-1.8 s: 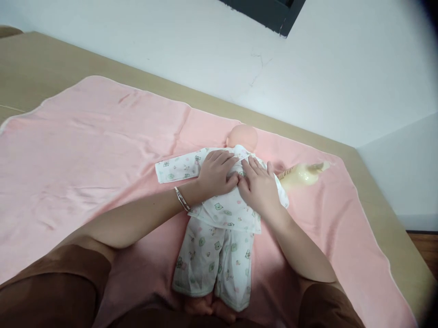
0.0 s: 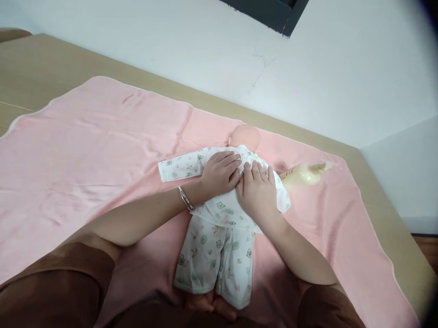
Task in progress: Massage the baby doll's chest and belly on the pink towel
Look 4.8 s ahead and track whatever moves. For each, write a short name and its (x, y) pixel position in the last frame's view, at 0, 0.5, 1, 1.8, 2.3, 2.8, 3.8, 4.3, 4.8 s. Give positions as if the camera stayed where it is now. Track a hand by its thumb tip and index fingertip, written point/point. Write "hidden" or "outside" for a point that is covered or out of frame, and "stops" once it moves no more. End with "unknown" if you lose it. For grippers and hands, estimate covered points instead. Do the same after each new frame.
left hand: (237, 170)/(243, 164) (236, 166)/(240, 150) (236, 166)/(240, 151) (235, 165)/(239, 151) (236, 166)/(239, 152) (235, 167)/(239, 157) (237, 168)/(243, 163) (237, 167)/(240, 155) (238, 167)/(243, 165)
right hand: (243, 176)/(245, 161) (243, 169)/(247, 151) (243, 169)/(248, 152) (243, 169)/(246, 154) (243, 168)/(247, 155) (242, 173)/(247, 159) (242, 174)/(245, 158) (243, 167)/(249, 151) (243, 174)/(250, 158)

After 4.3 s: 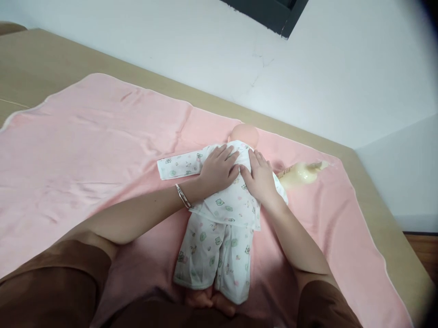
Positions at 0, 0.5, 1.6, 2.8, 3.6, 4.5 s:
left hand: (237, 165)/(240, 154) (237, 166)/(242, 164) (236, 165)/(241, 154) stops
right hand: (242, 166)/(248, 150) (242, 173)/(249, 157) (248, 164)/(243, 156) (242, 171)/(239, 154) unknown

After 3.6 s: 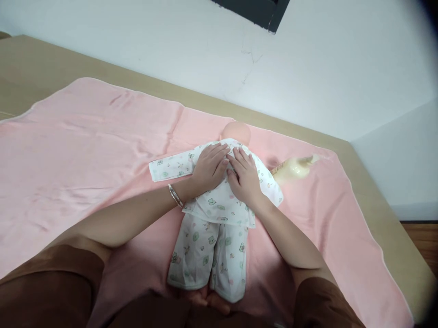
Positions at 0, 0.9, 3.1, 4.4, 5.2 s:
baby doll in white patterned pajamas: (218, 210) (215, 206) (198, 220) stops
left hand: (226, 161)/(232, 151) (229, 163)/(232, 149) (245, 165)/(269, 180) (258, 173)/(271, 161) (256, 186)/(282, 177)

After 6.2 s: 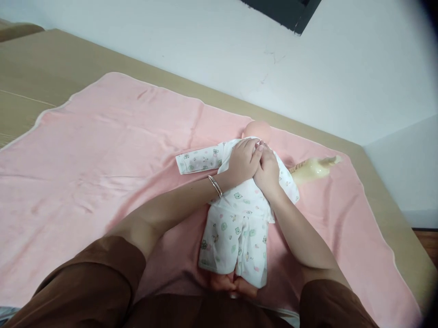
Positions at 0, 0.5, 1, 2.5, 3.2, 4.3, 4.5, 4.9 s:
left hand: (262, 146)/(265, 146) (258, 149)/(262, 149) (249, 141)/(255, 141) (250, 153)/(251, 145) (254, 155)/(255, 145) (252, 156)/(251, 144) (254, 157)/(256, 150) (250, 156)/(252, 149)
right hand: (257, 153)/(253, 142) (255, 159)/(253, 145) (255, 158)/(254, 145) (257, 158)/(262, 148) (261, 156)/(261, 145) (258, 159)/(263, 146) (259, 159)/(263, 146) (256, 164)/(261, 150)

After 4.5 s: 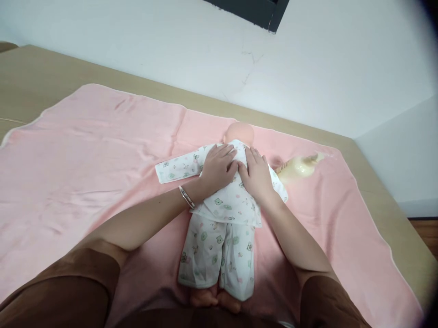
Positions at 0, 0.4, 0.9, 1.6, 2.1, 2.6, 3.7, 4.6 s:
left hand: (234, 161)/(238, 153) (231, 160)/(233, 153) (231, 159)/(231, 148) (232, 165)/(236, 162) (232, 165)/(235, 163) (231, 162)/(235, 161) (233, 159)/(234, 150) (230, 161)/(234, 158)
right hand: (240, 163)/(245, 149) (237, 169)/(242, 153) (239, 162)/(243, 148) (239, 170)/(241, 157) (238, 171)/(235, 161) (238, 168)/(240, 155) (238, 163)/(241, 148) (238, 170)/(242, 157)

